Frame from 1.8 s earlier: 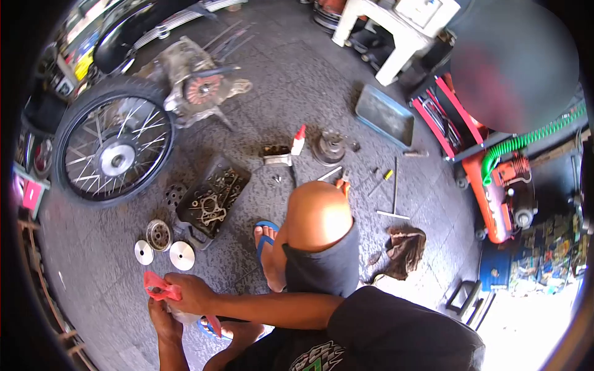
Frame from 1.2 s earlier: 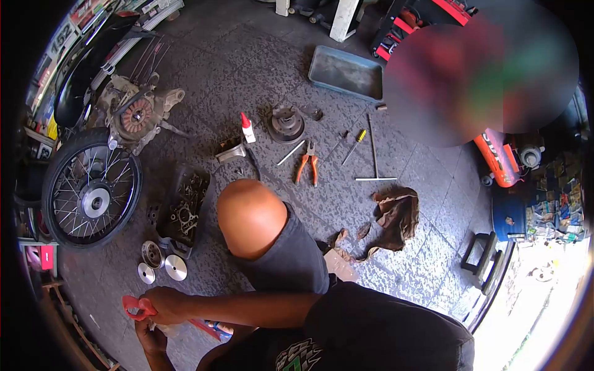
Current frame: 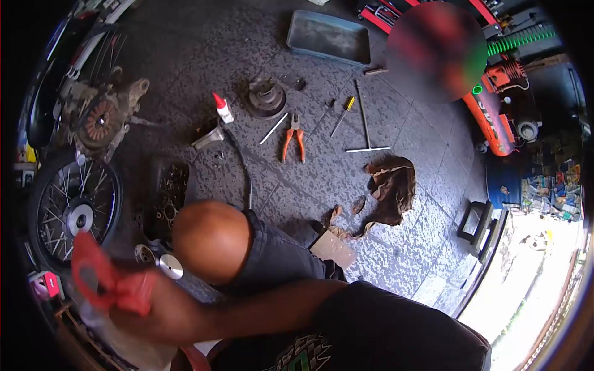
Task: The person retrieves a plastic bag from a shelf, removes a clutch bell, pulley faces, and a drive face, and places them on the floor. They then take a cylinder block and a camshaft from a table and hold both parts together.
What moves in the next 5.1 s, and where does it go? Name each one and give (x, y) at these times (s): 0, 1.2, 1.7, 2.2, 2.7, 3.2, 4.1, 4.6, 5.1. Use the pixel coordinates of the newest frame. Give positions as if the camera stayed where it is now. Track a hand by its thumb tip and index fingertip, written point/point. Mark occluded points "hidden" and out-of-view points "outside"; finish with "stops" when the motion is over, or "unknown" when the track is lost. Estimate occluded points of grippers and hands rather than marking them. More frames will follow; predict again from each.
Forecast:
red and clear plastic bag: (121, 289) (123, 269) hidden outside (534, 315) (545, 271) hidden hidden hidden
left hand: (180, 308)/(192, 309) (154, 323)/(157, 324) unknown
right hand: (119, 318)/(111, 306) (104, 263)/(117, 253) unknown

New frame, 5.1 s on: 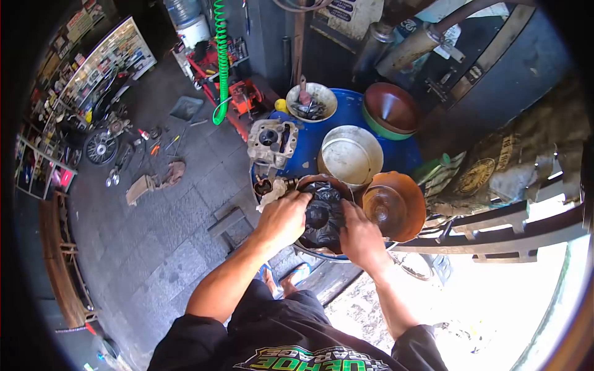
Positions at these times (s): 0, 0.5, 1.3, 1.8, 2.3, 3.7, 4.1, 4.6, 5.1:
black plastic bag: (322, 215) (326, 213) (327, 210) (322, 212) (311, 213) (322, 220) (335, 211) (338, 217) (340, 225)
green plastic bottle: (431, 169) (431, 169) (441, 158) (327, 112) (317, 125) stops
left hand: (303, 208)/(308, 197) (305, 219)/(309, 215) (325, 229)/(321, 214) (320, 226)/(317, 213) (333, 242)/(332, 230) (287, 209)/(289, 193) (302, 194)/(304, 187) (343, 250)/(347, 239) (318, 228)/(316, 204)
right hand: (348, 227)/(349, 201) (338, 222)/(343, 213) (432, 150)/(448, 145) (338, 90)/(345, 84) (324, 116)/(337, 98) (367, 206)/(351, 205) (379, 203)/(370, 186) (361, 253)/(363, 232) (360, 256)/(359, 239)

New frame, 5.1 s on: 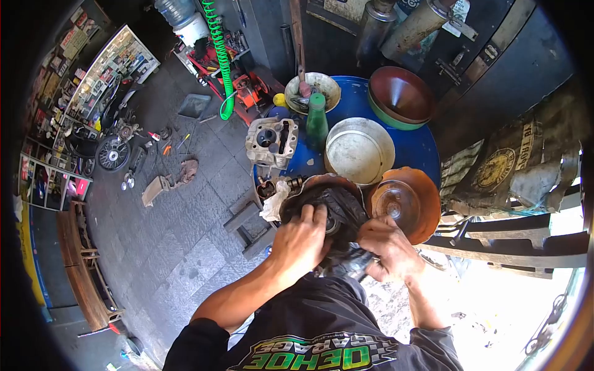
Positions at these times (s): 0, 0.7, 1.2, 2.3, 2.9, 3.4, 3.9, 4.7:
black plastic bag: (343, 232) (346, 225) (354, 209) (373, 172) (371, 166) (391, 164) (439, 269) hidden
finned metal cylinder block: (327, 223) (311, 211) (328, 214) (321, 197) (325, 221) (312, 212) (280, 195) (341, 197)
left hand: (320, 235)/(317, 210) (324, 232)/(325, 185) (340, 232)/(319, 172) (308, 194)/(315, 160) (299, 209)/(332, 183) (272, 223)/(308, 172) (231, 198)/(276, 170) (330, 232)/(323, 173)
right hand: (361, 269)/(362, 249) (349, 260)/(360, 246) (365, 255)/(360, 237) (400, 197)/(406, 158) (395, 148)/(389, 127) (431, 135)/(429, 123) (485, 278)/(490, 250) (539, 238)/(541, 237)

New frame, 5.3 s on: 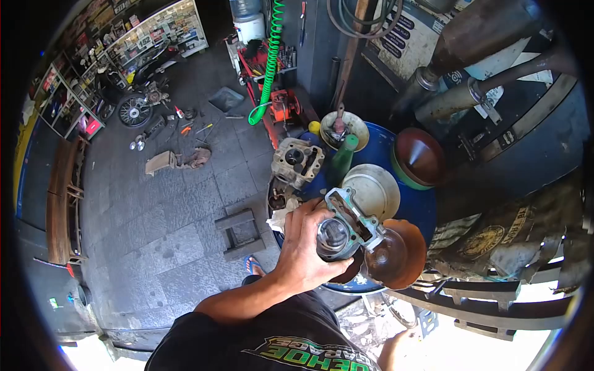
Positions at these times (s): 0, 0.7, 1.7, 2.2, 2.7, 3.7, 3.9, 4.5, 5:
finned metal cylinder block: (345, 227) (338, 249) (272, 215) (274, 203) (269, 195) (244, 203) (249, 199) (250, 202) (223, 215)
orange scalloped bowl: (396, 253) (396, 253) (392, 255) (394, 252) (450, 218) (440, 154) stops
dark brown scalloped bowl: (345, 264) (345, 264) (345, 264) (345, 264) (345, 264) (345, 264) (324, 240) (418, 258) (417, 230)
left hand: (346, 256)/(330, 210) (340, 265)/(330, 238) (277, 238)/(247, 201) (288, 228)/(241, 187) (276, 218)/(247, 179) (248, 228)/(221, 191) (251, 226)/(222, 187) (250, 229)/(224, 188) (227, 238)/(198, 204)
right hand: (412, 326)/(413, 324) (343, 262)/(351, 260) (386, 283)/(365, 298) (400, 282)/(381, 290) (457, 260)/(446, 262) (390, 214)/(401, 225) (355, 259)/(366, 259) (414, 286)/(415, 289) (385, 232)/(370, 247)

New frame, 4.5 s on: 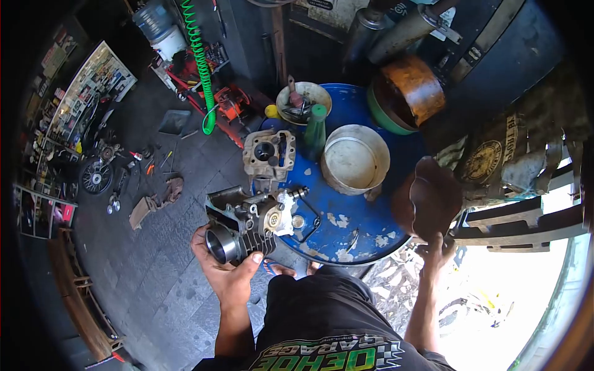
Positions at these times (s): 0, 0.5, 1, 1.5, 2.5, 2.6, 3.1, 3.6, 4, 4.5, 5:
finned metal cylinder block: (243, 224) (222, 249) (213, 258) (224, 258) (232, 254) (235, 252) (268, 236) (297, 233) (304, 239) (291, 242) (251, 265)
dark brown scalloped bowl: (429, 199) (418, 173) stops
steel camshaft: (298, 193) (298, 193) (298, 193) (307, 199) (314, 204) (330, 205) (424, 268) (412, 277) (403, 284) (393, 292) (362, 259)
crumpled white rag: (285, 211) (285, 211) (285, 211) (285, 211) (295, 218) (303, 214) (405, 290) hidden hidden hidden hidden
left hand: (257, 253)/(209, 222) (238, 271)/(192, 250) (229, 276)/(188, 258) (234, 280)/(197, 259) (242, 274)/(204, 252) (245, 273)/(207, 250) (270, 261)/(241, 229) (308, 257)/(267, 225) (317, 259)/(278, 233) (303, 266)/(266, 237) (270, 284)/(229, 261)
right hand: (437, 229)/(437, 231) (389, 189)/(379, 209) (335, 202)/(337, 202) (312, 208)/(311, 195) (305, 207)/(312, 200) (315, 207)/(321, 207) (412, 275)/(418, 275) (471, 226)/(472, 228) (468, 233)/(467, 234) (390, 282)/(393, 287) (348, 263)/(357, 259)

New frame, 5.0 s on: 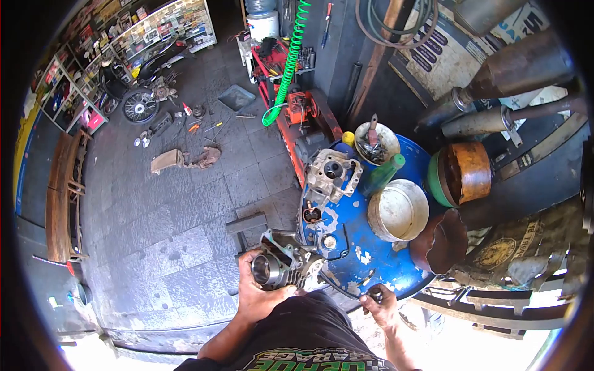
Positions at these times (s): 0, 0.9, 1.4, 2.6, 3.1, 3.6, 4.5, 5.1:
finned metal cylinder block: (284, 262) (269, 260) (271, 262) (268, 259) (253, 264) (239, 262) (211, 244) (125, 201)
steel camshaft: (374, 296) (368, 274) (364, 266) (341, 263) (303, 286) (264, 306) (403, 170) hidden
left hand: (293, 285)/(264, 250) (277, 282)/(248, 249) (278, 283)/(249, 250) (275, 281)/(246, 247) (260, 283)/(225, 253) (244, 280)/(216, 256) (220, 258)/(194, 244) (113, 209)/(127, 197)
right hand: (361, 295)/(367, 294) (403, 256)/(362, 258) (409, 248)/(356, 247) (333, 270)/(339, 258) (240, 329)/(245, 320) (270, 313)/(269, 297) (395, 171)/(393, 153) (265, 161)/(283, 133)

